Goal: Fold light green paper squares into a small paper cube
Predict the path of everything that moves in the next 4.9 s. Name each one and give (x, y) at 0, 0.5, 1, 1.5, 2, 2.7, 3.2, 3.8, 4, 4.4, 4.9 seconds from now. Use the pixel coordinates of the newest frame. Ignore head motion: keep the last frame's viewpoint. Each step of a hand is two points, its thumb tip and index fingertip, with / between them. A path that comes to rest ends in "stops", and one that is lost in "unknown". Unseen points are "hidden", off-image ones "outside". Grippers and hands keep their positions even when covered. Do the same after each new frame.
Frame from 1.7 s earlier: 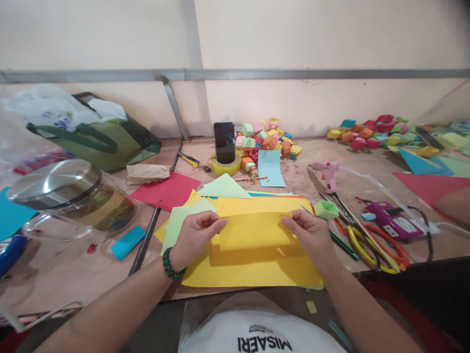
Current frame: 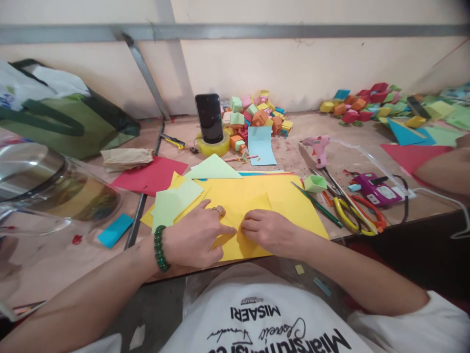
yellow paper square: (240, 211) (244, 218) (242, 220) (240, 217) (244, 217) (245, 226) (247, 228) (247, 227) (246, 222) stops
left hand: (219, 244)/(235, 235) (228, 249)/(238, 233) (218, 257)/(220, 239) (220, 255)/(221, 240) (219, 227)/(211, 199) (239, 252)/(248, 242) (215, 238)/(230, 233) (211, 246)/(228, 240) (209, 238)/(224, 220) (224, 228)/(229, 204) (217, 241)/(223, 237)
right hand: (248, 236)/(247, 239) (277, 235)/(272, 240) (271, 229)/(268, 236) (267, 241)/(265, 240) (288, 232)/(278, 240) (273, 238)/(265, 239) (277, 236)/(263, 235) (286, 243)/(263, 239) (279, 236)/(266, 233) (271, 219)/(266, 203) (289, 234)/(278, 237)

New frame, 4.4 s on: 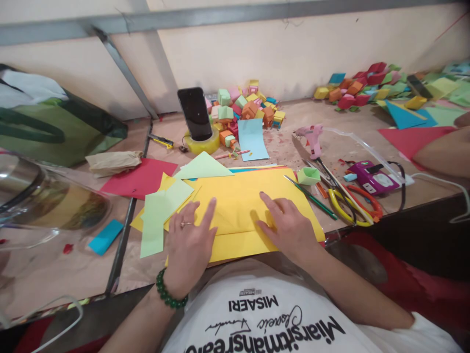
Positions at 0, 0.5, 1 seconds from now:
left hand: (215, 229)/(218, 204) (207, 243)/(214, 237) (219, 228)/(202, 193)
right hand: (262, 216)/(256, 201) (281, 231)/(271, 234) (284, 228)/(273, 233)

